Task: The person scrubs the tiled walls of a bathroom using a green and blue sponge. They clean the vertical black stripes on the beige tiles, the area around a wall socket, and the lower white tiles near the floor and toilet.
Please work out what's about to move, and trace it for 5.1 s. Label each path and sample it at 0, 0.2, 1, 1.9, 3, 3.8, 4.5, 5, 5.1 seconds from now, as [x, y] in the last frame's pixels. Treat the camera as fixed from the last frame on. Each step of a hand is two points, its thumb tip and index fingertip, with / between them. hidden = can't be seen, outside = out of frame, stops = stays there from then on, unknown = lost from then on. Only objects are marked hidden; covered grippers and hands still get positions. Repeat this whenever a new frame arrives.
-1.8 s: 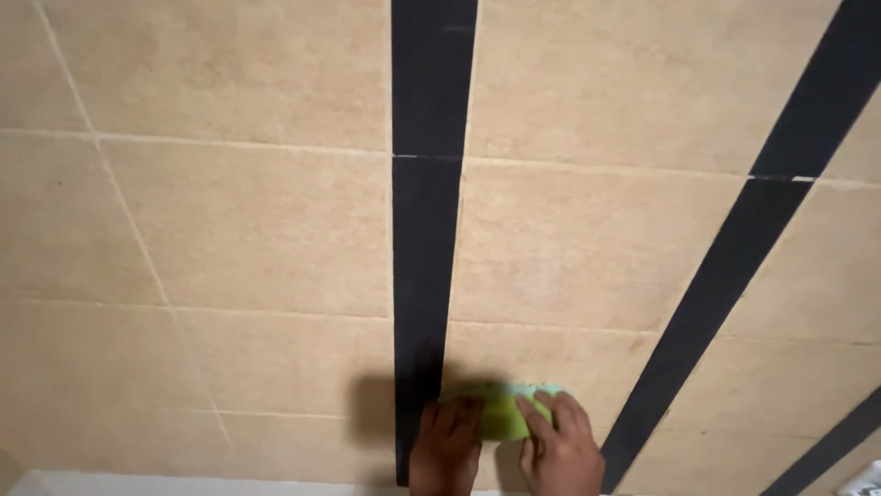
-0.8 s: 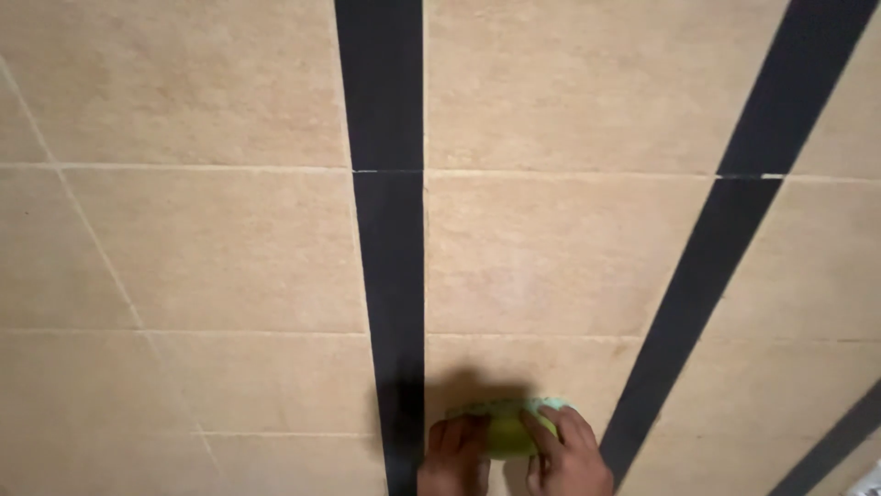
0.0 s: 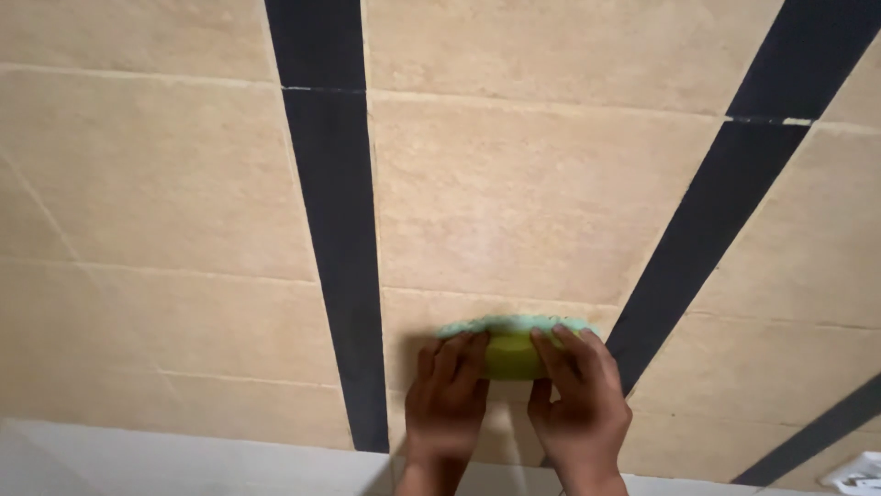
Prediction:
green and blue sponge: [515, 349] [511, 370] [541, 377] [531, 391] [578, 366] [575, 413] [595, 374] [632, 384] [635, 361]
left hand: [479, 370]/[481, 335] [483, 390]/[484, 356] [496, 412]/[503, 359] [484, 418]/[508, 376] [520, 388]/[543, 349] [523, 432]/[545, 394] [544, 399]/[567, 363] [588, 413]/[600, 366] [588, 391]/[601, 351]
right hand: [549, 373]/[538, 333] [551, 396]/[538, 354] [578, 412]/[571, 366] [574, 418]/[555, 375] [614, 403]/[611, 359] [604, 445]/[609, 398] [639, 405]/[624, 359] [677, 418]/[665, 366] [679, 401]/[671, 353]

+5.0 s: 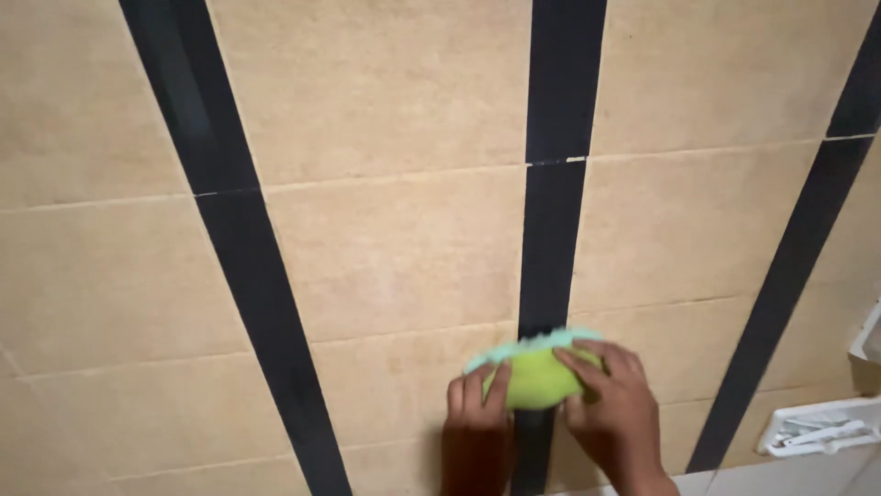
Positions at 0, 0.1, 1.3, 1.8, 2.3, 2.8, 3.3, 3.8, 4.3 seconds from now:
green and blue sponge: [534, 372] [534, 352] [546, 385] [514, 402] [348, 453] outside outside outside outside
left hand: [505, 408]/[505, 362] [502, 388]/[506, 350] [514, 406]/[522, 376] [470, 438]/[483, 392] outside/[312, 448] outside outside outside outside
right hand: [576, 393]/[555, 350] [574, 378]/[556, 337] [585, 401]/[567, 365] [555, 427]/[536, 386] [397, 471]/[375, 425] outside outside outside outside

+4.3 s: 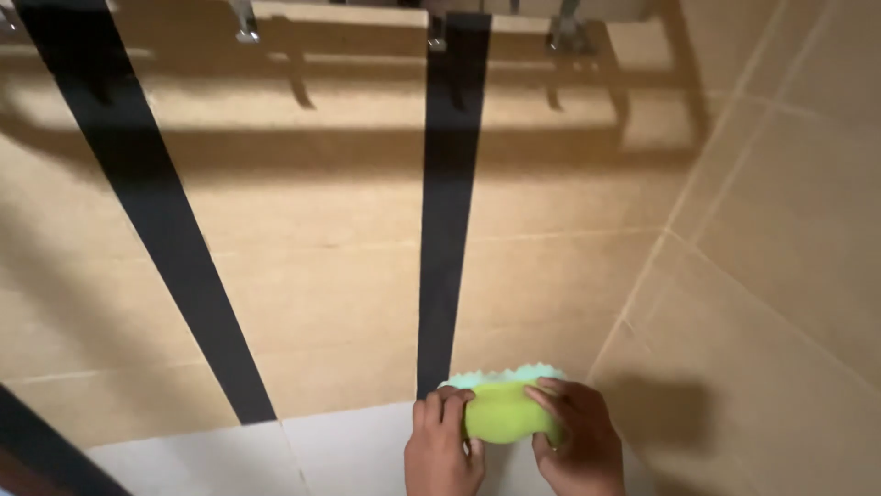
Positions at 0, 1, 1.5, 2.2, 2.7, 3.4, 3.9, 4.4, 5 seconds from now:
green and blue sponge: [504, 405] [497, 270] [480, 296] [476, 274] [451, 272] [409, 308] [394, 269] [387, 291] [396, 336]
left hand: [471, 441]/[471, 391] [468, 303]/[464, 259] [454, 324]/[454, 286] [449, 297]/[448, 259] [427, 304]/[420, 255] [386, 336]/[381, 299] [373, 296]/[367, 254] [366, 325]/[358, 280] [374, 358]/[372, 327]
right hand: [543, 423]/[532, 386] [524, 295]/[524, 257] [498, 313]/[498, 280] [494, 291]/[486, 258] [479, 296]/[475, 257] [414, 327]/[424, 286] [401, 296]/[415, 252] [402, 314]/[407, 273] [412, 349]/[415, 319]

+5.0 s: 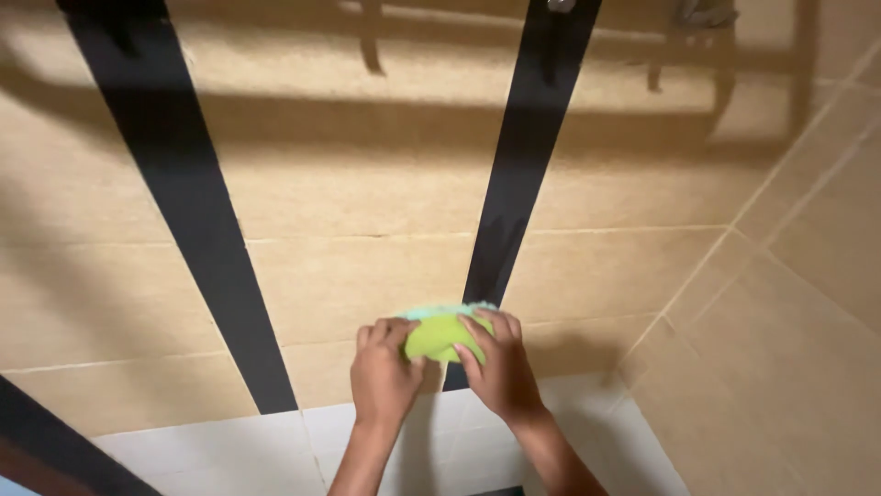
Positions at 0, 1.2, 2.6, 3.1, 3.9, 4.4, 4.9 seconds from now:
green and blue sponge: [442, 333] outside [253, 477] [377, 396] [347, 299] [338, 292] [341, 340]
left hand: [418, 357]/[417, 324] outside outside/[203, 467] [347, 443]/[336, 388] [306, 331]/[310, 284] [286, 336]/[291, 281] [299, 371]/[311, 328]
right hand: [459, 348]/[464, 316] outside outside/[278, 448] [417, 413]/[396, 367] [376, 322]/[363, 282] [374, 316]/[369, 273] [377, 353]/[365, 321]

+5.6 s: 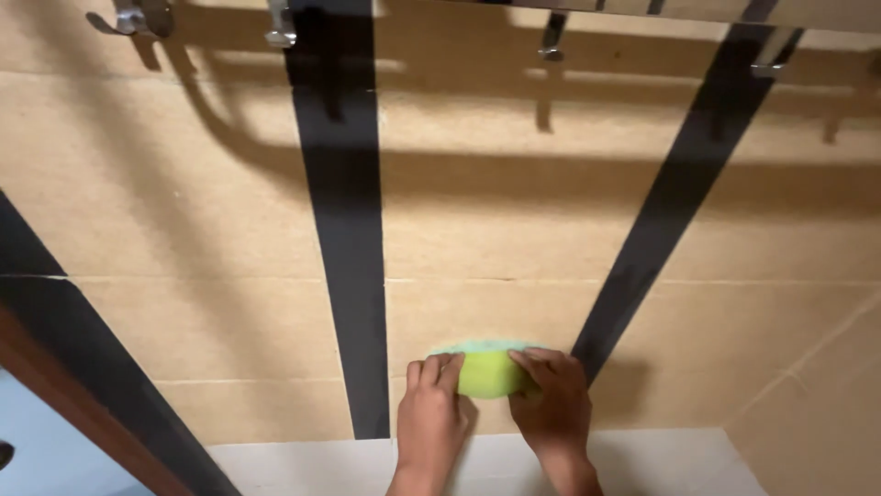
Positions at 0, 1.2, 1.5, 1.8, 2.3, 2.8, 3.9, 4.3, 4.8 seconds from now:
green and blue sponge: [487, 369] [606, 316] [591, 356] [568, 336] [496, 371] [438, 332] [272, 445] [249, 464] outside
left hand: [452, 396]/[460, 357] [564, 347]/[574, 301] [551, 387]/[565, 342] [526, 369]/[534, 319] [455, 393]/[470, 357] [397, 367]/[407, 320] [235, 495]/[218, 442] outside/[190, 471] outside
right hand: [525, 383]/[517, 352] [635, 338]/[639, 296] [620, 372]/[625, 342] [599, 360]/[605, 320] [524, 381]/[520, 353] [473, 354]/[463, 311] [321, 453]/[299, 410] [300, 462]/[271, 420] outside

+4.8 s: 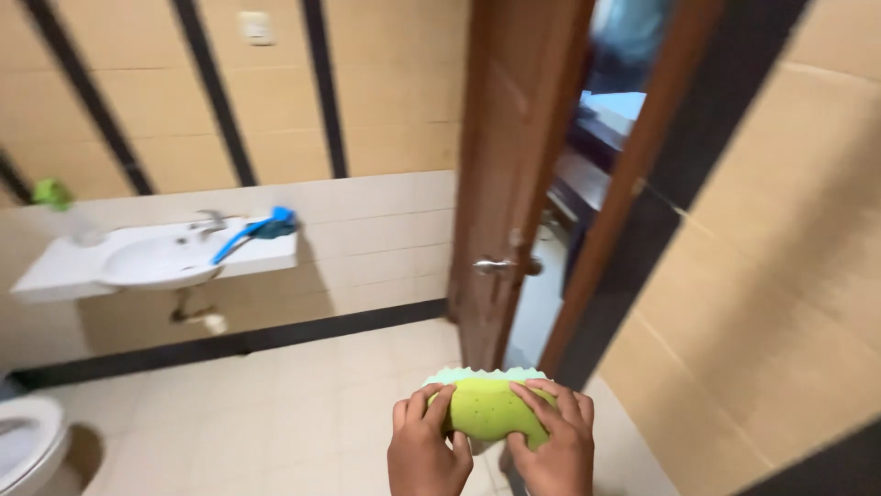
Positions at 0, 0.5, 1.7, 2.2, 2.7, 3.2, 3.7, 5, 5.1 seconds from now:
green and blue sponge: [486, 405] [332, 381] [326, 248] [318, 211] [267, 171] [272, 159] [298, 131] [269, 88] [271, 91]
left hand: [452, 432]/[454, 382] [304, 420]/[302, 366] [304, 281]/[305, 242] [301, 238]/[298, 206] [250, 196]/[251, 167] [258, 182]/[258, 155] [295, 153]/[284, 129] [256, 101]/[255, 84] [258, 104]/[256, 86]
right hand: [519, 434]/[514, 386] [367, 397]/[354, 358] [349, 254]/[337, 226] [340, 217]/[328, 192] [286, 178]/[277, 154] [290, 166]/[282, 142] [313, 136]/[305, 114] [285, 98]/[276, 77] [288, 104]/[280, 84]

